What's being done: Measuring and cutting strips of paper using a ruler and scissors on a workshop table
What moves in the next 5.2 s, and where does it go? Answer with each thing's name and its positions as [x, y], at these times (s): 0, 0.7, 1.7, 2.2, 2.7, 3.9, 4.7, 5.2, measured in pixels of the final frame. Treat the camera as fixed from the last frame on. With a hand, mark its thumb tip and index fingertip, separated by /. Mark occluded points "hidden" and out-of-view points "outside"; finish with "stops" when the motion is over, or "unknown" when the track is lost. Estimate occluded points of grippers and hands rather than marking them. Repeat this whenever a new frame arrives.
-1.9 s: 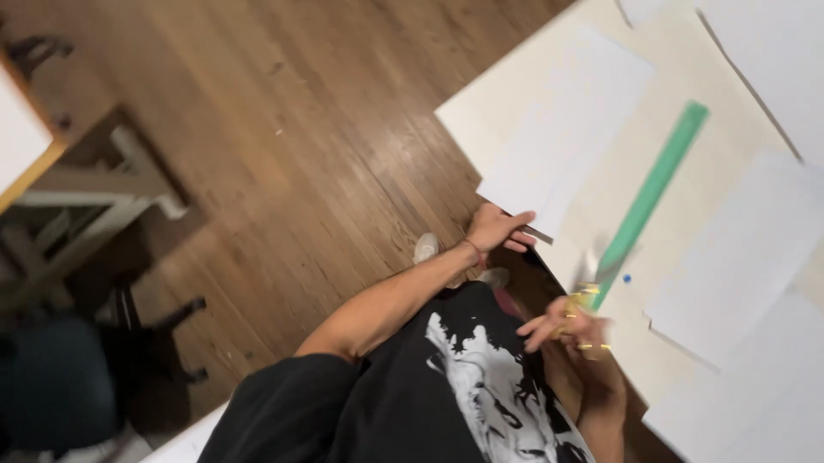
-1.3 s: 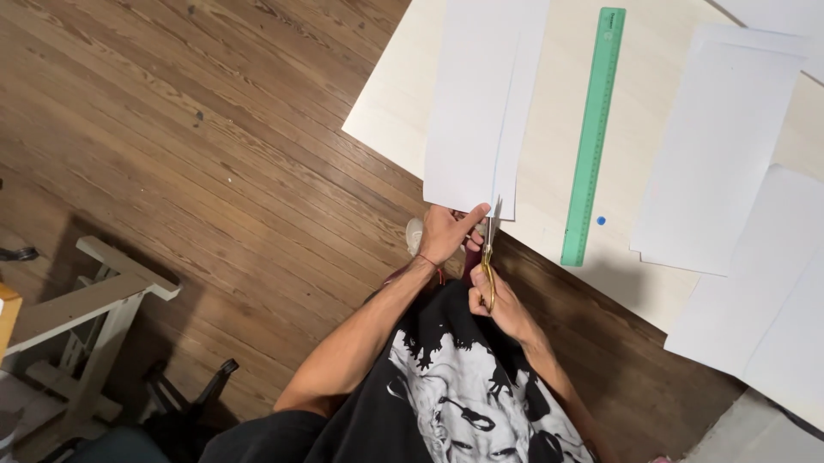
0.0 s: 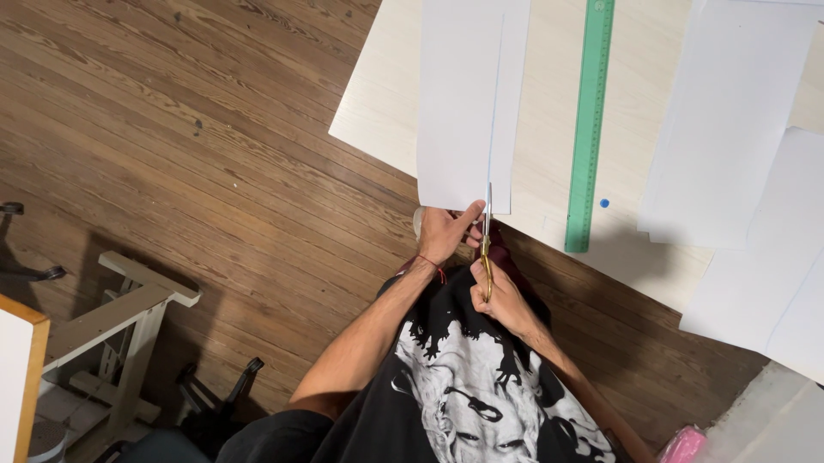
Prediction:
gold-handled scissors: [487, 247] [489, 242] [492, 235] [492, 225] [492, 216] [492, 189] [504, 170] [497, 168]
white paper sheet with blue line: [471, 100] [472, 108] [479, 113] [477, 118] stops
left hand: [481, 209]/[479, 221] [482, 219]/[479, 232] [478, 230]/[477, 239] [476, 234]/[473, 243] [473, 235]/[470, 247] [469, 242]/[466, 253] [486, 265]/[459, 271] [496, 248]/[500, 204]
right hand: [475, 259]/[466, 275] [478, 254]/[465, 266] [481, 245]/[465, 260] [482, 234]/[468, 253] [480, 228]/[462, 248] [482, 200]/[471, 224] [506, 176]/[490, 207] [491, 176]/[479, 204]

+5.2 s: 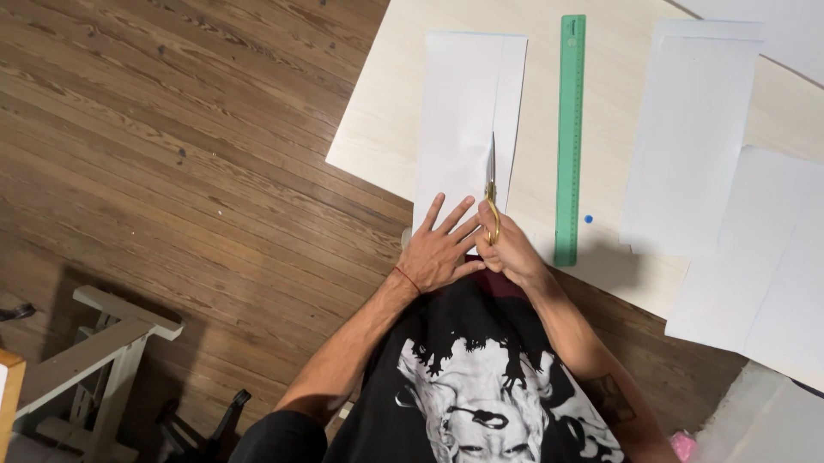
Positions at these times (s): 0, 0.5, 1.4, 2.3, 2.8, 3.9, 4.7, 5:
gold-handled scissors: [491, 190] [491, 180] [494, 143] [501, 92] [527, 58] [769, 264] outside outside
white paper sheet with blue line: [467, 145] [467, 145] [466, 143] [467, 139] [458, 137] [484, 151] stops
narrow paper offcut: hidden hidden hidden hidden [506, 174] [629, 297] outside outside
left hand: [493, 266]/[495, 223] [492, 269]/[495, 223] [491, 274]/[497, 222] [488, 274]/[497, 221] [490, 273]/[496, 221] [606, 345]/[611, 340] [737, 364]/[730, 350] [762, 352]/[749, 330]
right hand: [485, 197]/[475, 225] [484, 191]/[475, 214] [486, 151]/[480, 180] [491, 100]/[491, 134] [522, 67]/[511, 100] [647, 278]/[689, 276] outside outside

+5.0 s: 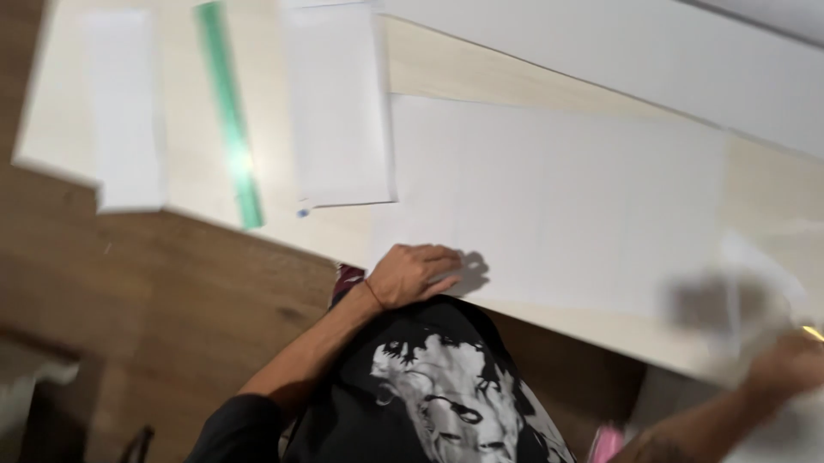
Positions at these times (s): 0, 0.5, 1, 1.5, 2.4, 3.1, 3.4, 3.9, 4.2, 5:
gold-handled scissors: [814, 333] [594, 204] [547, 209] [531, 223] [516, 215] stops
white paper sheet with blue line: [126, 111] [146, 98] [77, 26] outside outside outside outside outside outside outside
white paper sheet: [339, 105] [339, 105] [339, 105] [339, 105] [339, 105] [339, 105] [339, 105] [339, 105] [339, 105] [381, 116]
left hand: [458, 281]/[460, 266] [165, 173]/[118, 179] [25, 93]/[32, 87] outside outside [126, 25]/[134, 23] [126, 24]/[131, 21] outside [178, 12]/outside outside
right hand: [809, 321]/[808, 320] [567, 233]/[577, 230] [521, 224]/[534, 238] [494, 236]/[525, 246] [426, 144]/[448, 141] [376, 103]/[400, 100] [378, 107]/[400, 102] [367, 92]/[396, 92] [357, 125]/[377, 111] [396, 132]/[416, 140]

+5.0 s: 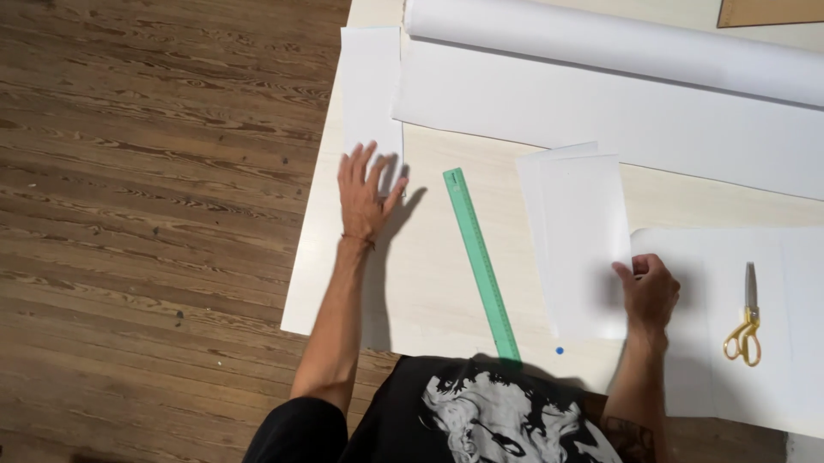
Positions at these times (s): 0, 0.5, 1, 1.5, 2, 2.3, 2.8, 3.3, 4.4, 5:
white paper sheet with blue line: [372, 109] [369, 152] stops
green ruler: [483, 268] [483, 268] [483, 260] [509, 306] [531, 293] [520, 304] [519, 304] [529, 308] [496, 296] [492, 305]
small blue chalk: [559, 350] [559, 350] [559, 350] [559, 350] [559, 350] [557, 347] [559, 348] [493, 324] [539, 325] [476, 329]
white paper sheet: [587, 247] [509, 253] [401, 280] [412, 245] [402, 254] [403, 250] [404, 251] [408, 253] [424, 241] [424, 241]
left hand: [407, 181]/[392, 157] [456, 266]/[429, 240] [374, 277]/[366, 253] [379, 242]/[379, 220] [449, 330]/[449, 300] [447, 331]/[447, 310] [430, 334]/[437, 310] [446, 332]/[448, 314] [435, 327]/[439, 308] [452, 360]/[454, 333]
right hand: [618, 264]/[633, 266] [544, 277]/[551, 272] [490, 368]/[483, 333] [562, 383]/[562, 342] [567, 314]/[555, 290] [561, 348]/[562, 338] [552, 352]/[561, 344] [482, 325]/[495, 323] [526, 324]/[528, 314] [466, 326]/[471, 313]

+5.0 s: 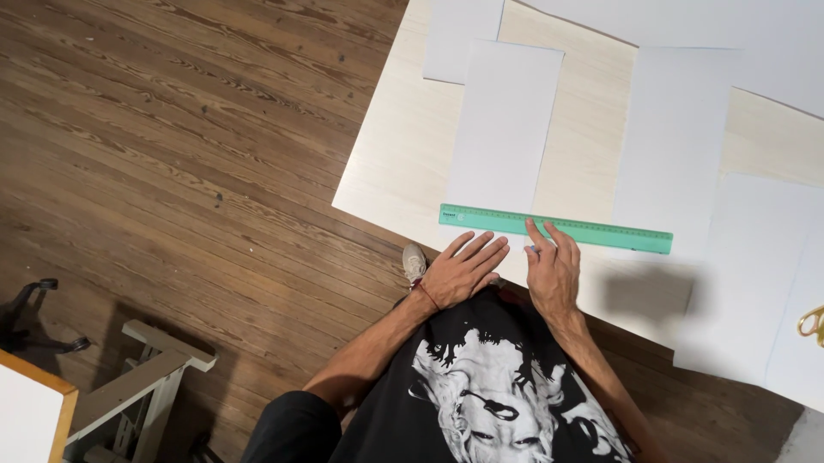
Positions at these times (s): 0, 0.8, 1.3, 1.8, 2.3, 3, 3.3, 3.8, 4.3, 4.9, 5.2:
small blue chalk: [534, 250] [532, 252] [546, 251] [554, 226] [559, 224] hidden hidden hidden hidden [537, 200] [525, 251]
left hand: [502, 274]/[511, 248] [502, 275]/[512, 247] [503, 277]/[513, 247] [504, 279]/[512, 247] [505, 280]/[514, 247] [506, 281]/[515, 247] [504, 280]/[514, 246] [500, 281]/[513, 246] [495, 281]/[512, 246] [492, 280]/[512, 245] [480, 281]/[507, 253]
right hand: [525, 245]/[533, 232] [523, 249]/[533, 242] [537, 246]/[548, 248] [557, 223]/[563, 218] [559, 221]/[563, 216] [515, 219]/[514, 210] [514, 216]/[515, 208] [517, 214]/[517, 208] [516, 211]/[517, 206] [532, 208]/[531, 198] [521, 252]/[520, 250]

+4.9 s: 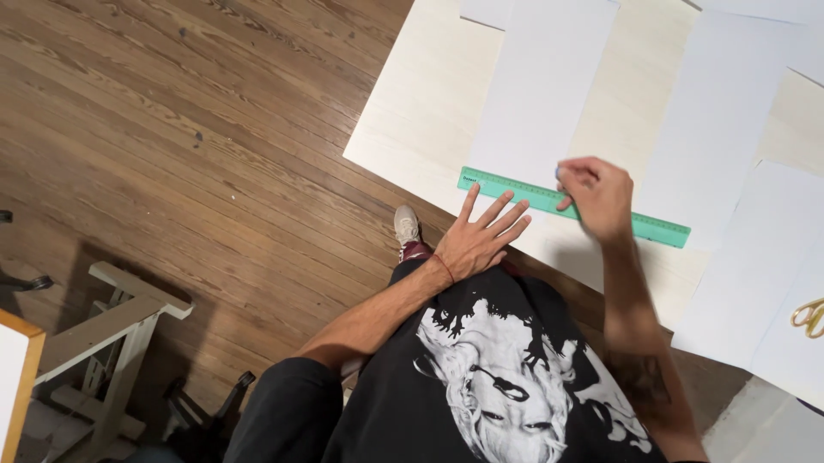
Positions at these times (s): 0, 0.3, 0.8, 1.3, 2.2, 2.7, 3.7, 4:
green ruler: [574, 207] [573, 211] [595, 138] stops
small blue chalk: [559, 172] [543, 225] [562, 149] hidden hidden hidden hidden hidden
left hand: [503, 251]/[531, 218] [491, 251]/[524, 225] [485, 268]/[507, 241] [534, 169]/[539, 125] stops
right hand: [558, 180]/[557, 170] [542, 226]/[540, 224] [559, 150]/[564, 122] [556, 154]/[556, 149] [564, 153]/[563, 145] [599, 139]/[602, 132] [553, 105]/[554, 101] [553, 105]/[552, 102]

